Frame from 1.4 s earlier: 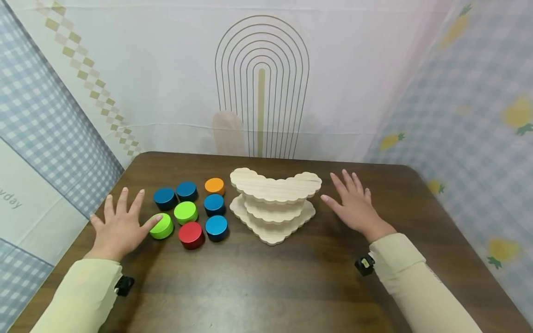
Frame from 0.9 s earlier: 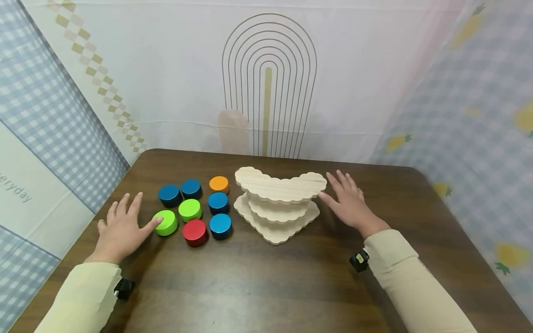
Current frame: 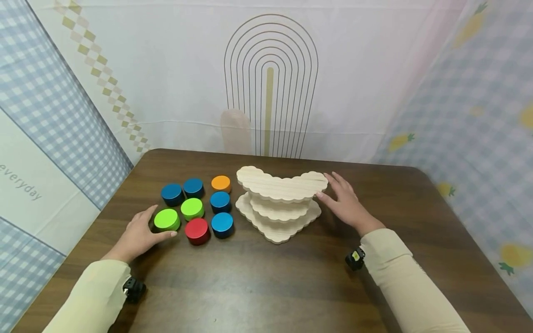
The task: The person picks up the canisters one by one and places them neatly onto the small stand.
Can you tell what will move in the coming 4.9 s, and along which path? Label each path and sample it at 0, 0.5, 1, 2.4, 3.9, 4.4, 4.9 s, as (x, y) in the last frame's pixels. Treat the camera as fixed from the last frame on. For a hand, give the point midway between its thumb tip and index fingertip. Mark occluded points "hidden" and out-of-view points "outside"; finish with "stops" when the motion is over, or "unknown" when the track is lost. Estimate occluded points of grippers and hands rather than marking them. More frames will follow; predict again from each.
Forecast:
lime green round canister: (167, 220) (167, 220) (167, 220) (178, 204) (251, 163) (279, 161) (299, 165)
left hand: (169, 219) (169, 221) (169, 222) (180, 206) (254, 167) (282, 165) (301, 168)

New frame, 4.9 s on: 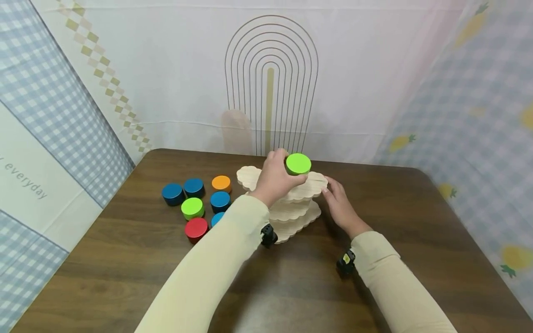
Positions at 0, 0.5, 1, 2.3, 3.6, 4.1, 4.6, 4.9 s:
lime green round canister: (298, 166) (313, 168) (317, 171) stops
left hand: (300, 168) (314, 171) (317, 172) (316, 172) (255, 148) (218, 157) (189, 172) (178, 178)

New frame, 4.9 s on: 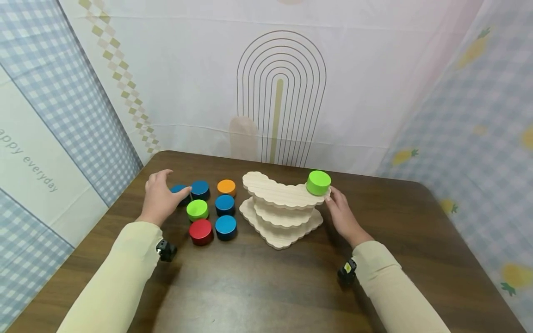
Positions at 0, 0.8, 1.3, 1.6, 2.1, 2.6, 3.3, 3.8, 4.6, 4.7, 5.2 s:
blue round canister: (178, 192) (178, 192) (178, 192) (179, 194) (179, 195) (179, 194) (174, 189) (178, 179) (211, 174) (214, 175) (240, 181)
left hand: (183, 179) (172, 191) (177, 195) (179, 196) (181, 195) (182, 195) (176, 190) (180, 180) (212, 174) (216, 175) (243, 182)

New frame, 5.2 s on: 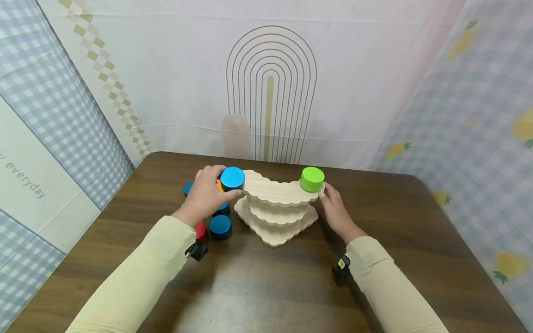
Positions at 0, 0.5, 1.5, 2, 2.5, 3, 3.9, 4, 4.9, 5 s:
blue round canister: (232, 179) (260, 179) (290, 177) (295, 180) stops
left hand: (236, 181) (263, 180) (293, 178) (297, 182) (298, 185) (297, 180) (252, 184) (247, 184) (207, 209) (206, 213)

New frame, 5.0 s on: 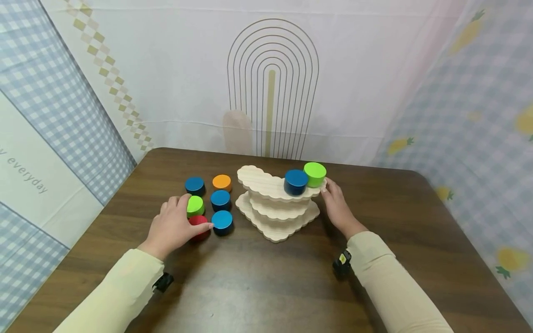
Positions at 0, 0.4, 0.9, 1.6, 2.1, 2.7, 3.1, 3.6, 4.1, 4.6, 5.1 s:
red round canister: (200, 228) (200, 228) (200, 228) (198, 228) (198, 228) (200, 212) (214, 201) (231, 187) (251, 179) (263, 178) (270, 180)
left hand: (203, 210) (202, 223) (202, 230) (201, 229) (201, 229) (204, 212) (218, 201) (235, 188) (254, 181) (265, 180) (273, 183)

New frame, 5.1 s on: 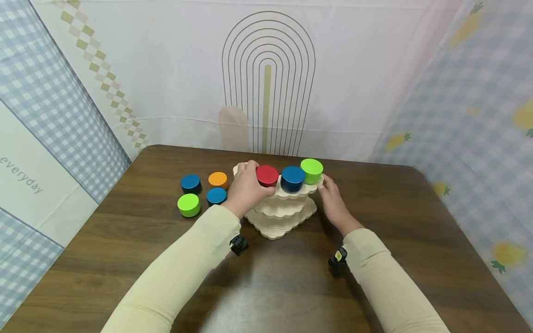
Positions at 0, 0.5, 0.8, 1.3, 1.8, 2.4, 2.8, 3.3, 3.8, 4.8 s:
lime green round canister: (189, 205) (189, 205) (189, 205) (189, 205) (189, 205) (189, 205) (189, 205) (189, 205) (196, 200) (196, 193)
left hand: (269, 180) (272, 179) (272, 176) (251, 167) (215, 172) (193, 187) (193, 194) (196, 198) (196, 201) (196, 194)

